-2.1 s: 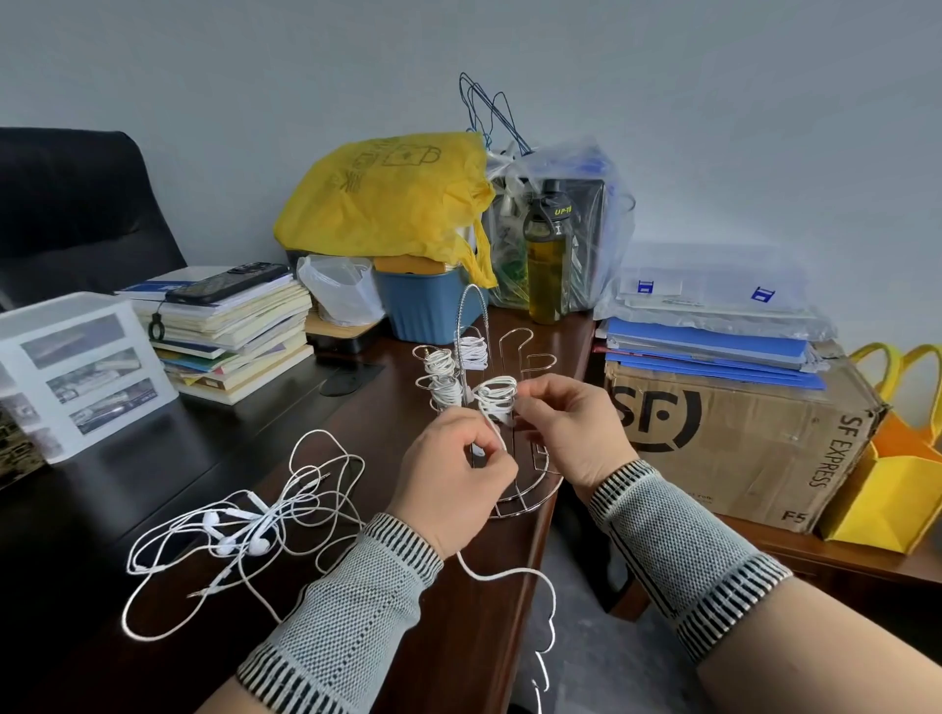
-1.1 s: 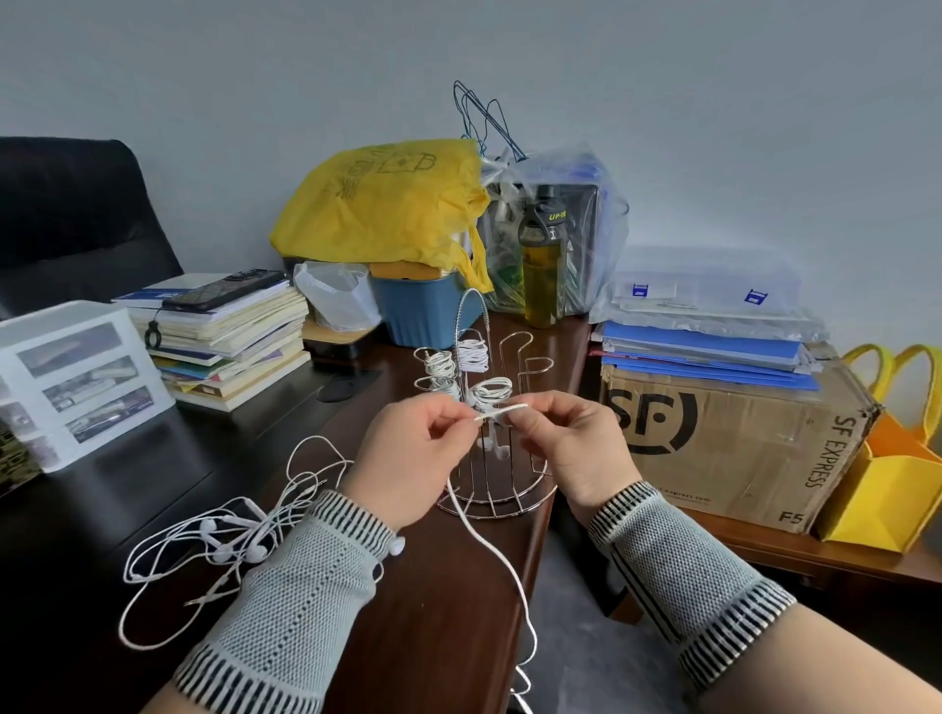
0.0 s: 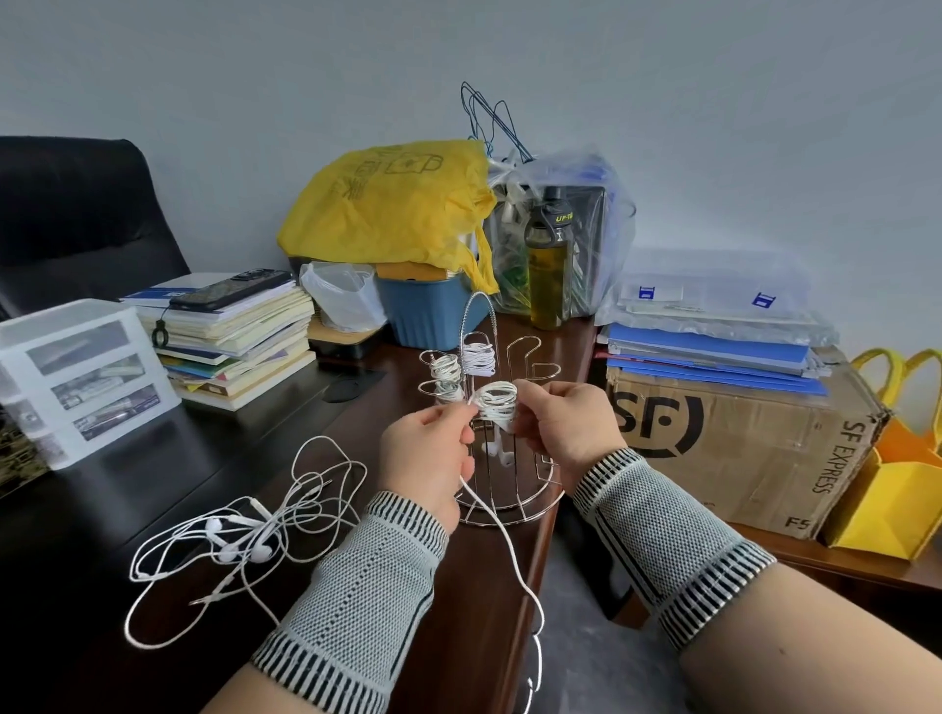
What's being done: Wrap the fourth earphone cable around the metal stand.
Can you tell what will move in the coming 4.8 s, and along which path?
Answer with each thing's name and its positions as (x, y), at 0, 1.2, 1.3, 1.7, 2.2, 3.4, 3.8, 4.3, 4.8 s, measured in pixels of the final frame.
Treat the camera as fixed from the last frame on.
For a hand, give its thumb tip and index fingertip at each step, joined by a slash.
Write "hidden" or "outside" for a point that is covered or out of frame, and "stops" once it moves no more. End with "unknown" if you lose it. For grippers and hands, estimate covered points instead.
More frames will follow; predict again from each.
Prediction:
left hand: (474, 407)/(481, 415) (482, 401)/(489, 400) (477, 399)/(482, 395) (474, 393)/(480, 389) (477, 400)/(490, 398) (483, 427)/(488, 421) (469, 439)/(481, 420) (471, 442)/(482, 419) (461, 447)/(479, 422)
right hand: (514, 385)/(516, 409) (519, 392)/(522, 408) (517, 387)/(520, 410) (514, 382)/(521, 411) (513, 398)/(517, 408) (500, 425)/(505, 413) (502, 414)/(506, 415) (506, 412)/(510, 416) (498, 414)/(503, 411)

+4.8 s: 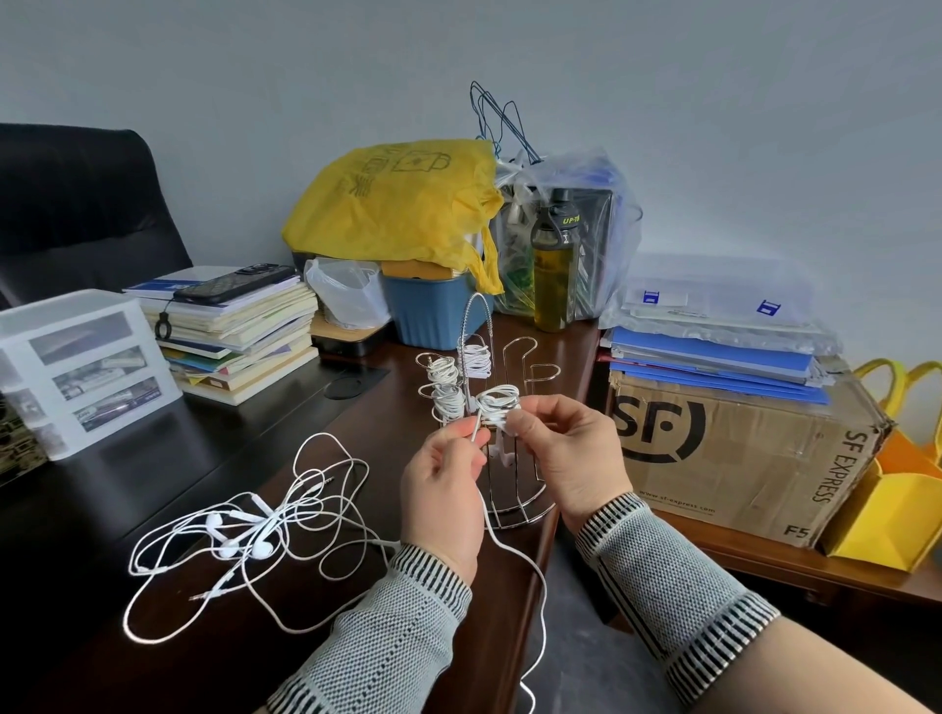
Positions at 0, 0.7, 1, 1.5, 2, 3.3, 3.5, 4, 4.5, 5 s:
left hand: (467, 448)/(485, 422) (491, 445)/(501, 466) (509, 447)/(507, 468) (480, 402)/(487, 402) (476, 414)/(485, 421) (498, 436)/(505, 442) (505, 443)/(509, 454) (510, 425)/(506, 439) (459, 459)/(467, 468) (479, 384)/(504, 404)
right hand: (504, 415)/(509, 413) (509, 430)/(504, 419) (499, 437)/(487, 420) (507, 411)/(514, 414) (527, 390)/(525, 414) (518, 393)/(527, 409) (514, 413)/(518, 413) (506, 441)/(495, 418) (510, 417)/(513, 425) (524, 409)/(526, 416)

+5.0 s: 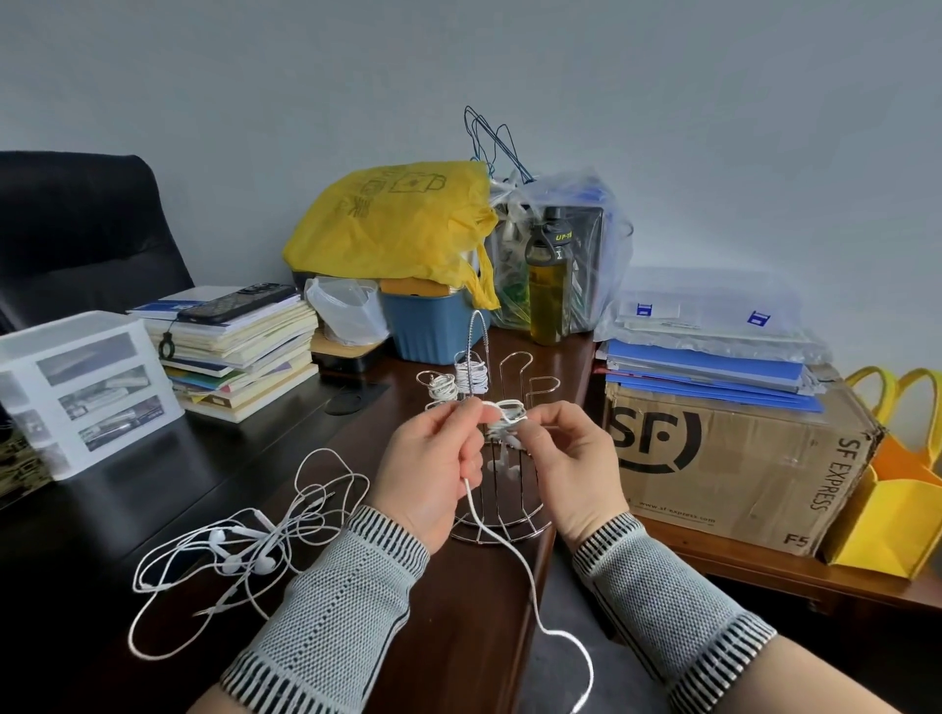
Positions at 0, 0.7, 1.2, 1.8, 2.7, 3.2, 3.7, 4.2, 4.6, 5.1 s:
white wired earphones: (505, 420) (510, 526) (490, 420) stops
left hand: (475, 398)/(499, 417) (532, 380)/(554, 398) (461, 405)/(470, 434) (456, 431)/(475, 466) (483, 438)/(494, 449) (501, 457)/(502, 453) (480, 470)/(500, 441) (459, 450)/(464, 448) (462, 403)/(471, 417) (467, 412)/(477, 402)
right hand: (519, 421)/(522, 428) (511, 421)/(501, 412) (513, 401)/(508, 417) (507, 402)/(509, 420) (508, 433)/(507, 439) (478, 432)/(486, 448) (513, 463)/(480, 435) (502, 436)/(500, 433) (513, 408)/(511, 422) (507, 388)/(507, 416)

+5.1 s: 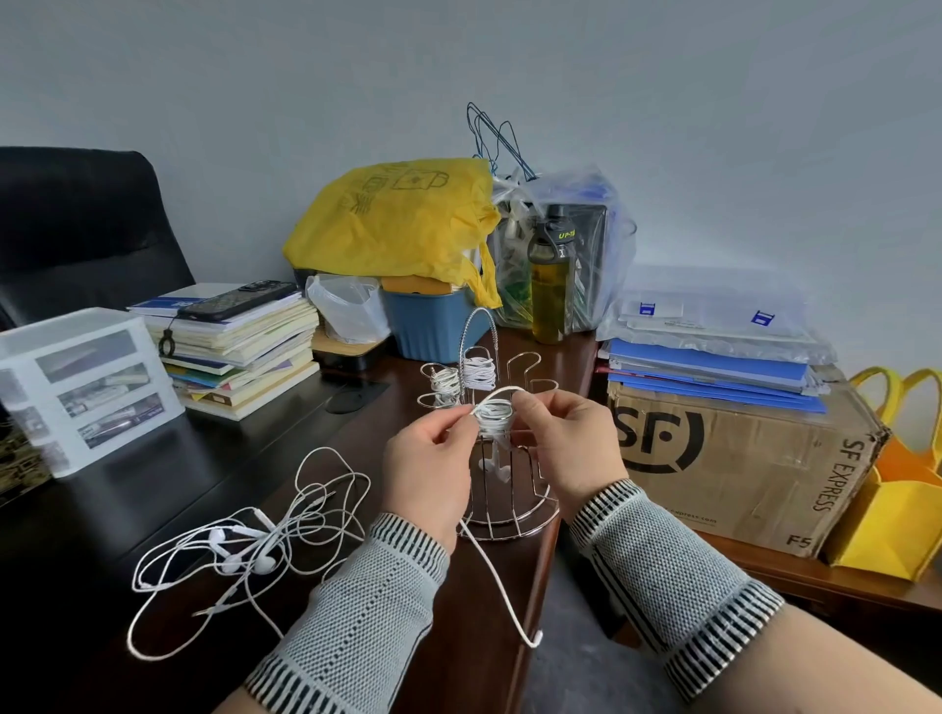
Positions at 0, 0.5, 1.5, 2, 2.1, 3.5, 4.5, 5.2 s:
white wired earphones: (495, 417) (495, 417) (493, 419) (489, 417) (490, 417) (489, 421) (494, 417) (474, 415)
metal wire stand: (490, 440) (490, 440) (490, 440) (490, 440) (490, 440) (490, 440) (490, 440) (476, 423)
left hand: (469, 412)/(480, 401) (471, 409)/(483, 420) (478, 416)/(481, 423) (464, 431)/(481, 415) (460, 435)/(478, 418) (456, 418)/(466, 429) (489, 434)/(493, 416) (469, 449)/(494, 426)
right hand: (510, 388)/(510, 415) (510, 385)/(520, 416) (506, 394)/(522, 412) (493, 420)/(498, 413) (484, 424)/(496, 414) (497, 420)/(498, 416) (504, 424)/(510, 420) (496, 426)/(489, 415)

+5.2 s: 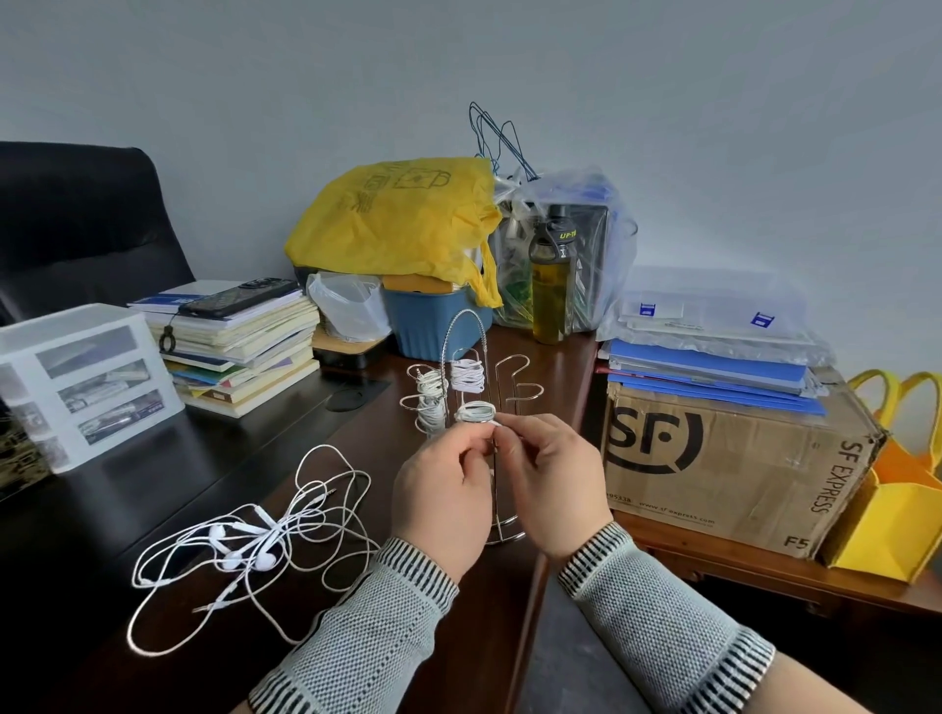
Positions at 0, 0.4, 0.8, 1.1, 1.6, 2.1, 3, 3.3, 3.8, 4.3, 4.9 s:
white wired earphones: (475, 414) (487, 422) (488, 420) (484, 421) (489, 422) (488, 435) (487, 421) (491, 421) stops
metal wire stand: (478, 421) (482, 442) (485, 441) (486, 441) (486, 440) (480, 439) (480, 438) (483, 438) (488, 439) (477, 395) (490, 438)
left hand: (471, 447)/(496, 424) (451, 425)/(460, 411) (471, 418)/(480, 417) (474, 420)/(492, 427) (479, 422)/(492, 431) (479, 421)/(491, 439) (476, 429)/(492, 435) (477, 422)/(492, 433) (484, 424)/(499, 441) (442, 435)/(493, 474) (488, 425)/(501, 438)
right hand: (498, 425)/(491, 413) (512, 413)/(505, 427) (514, 415)/(508, 425) (509, 417)/(507, 425) (552, 389)/(559, 401) (460, 388)/(470, 384) (531, 419)/(525, 420) (539, 407)/(553, 424) (467, 392)/(494, 394) (470, 457)/(469, 449) (542, 415)/(547, 432)

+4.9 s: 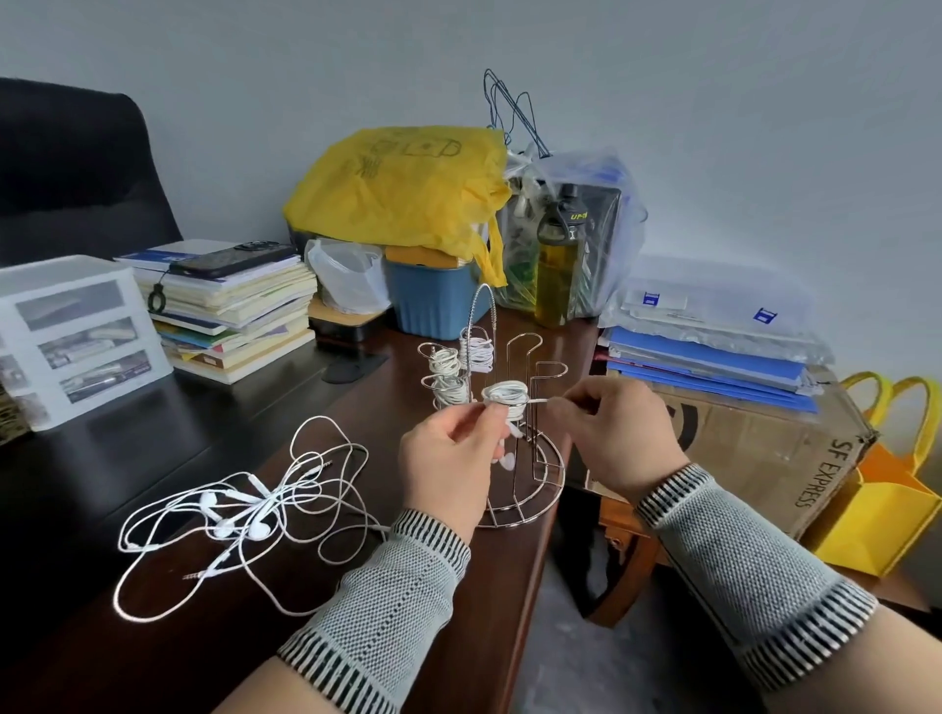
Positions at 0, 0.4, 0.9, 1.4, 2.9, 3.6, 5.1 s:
white wired earphones: (506, 400) (507, 401) (503, 406) (491, 409) (492, 411) (494, 422) (497, 419)
left hand: (496, 403)/(510, 417) (496, 399)/(508, 412) (494, 403)/(502, 415) (480, 405)/(483, 413) (481, 401)/(485, 420) stops
right hand: (551, 396)/(556, 414) (561, 354)/(558, 358) (486, 357)/(486, 352) (496, 357)/(478, 355) (481, 397)/(487, 384) (478, 395)/(476, 394) (464, 394)/(458, 391)

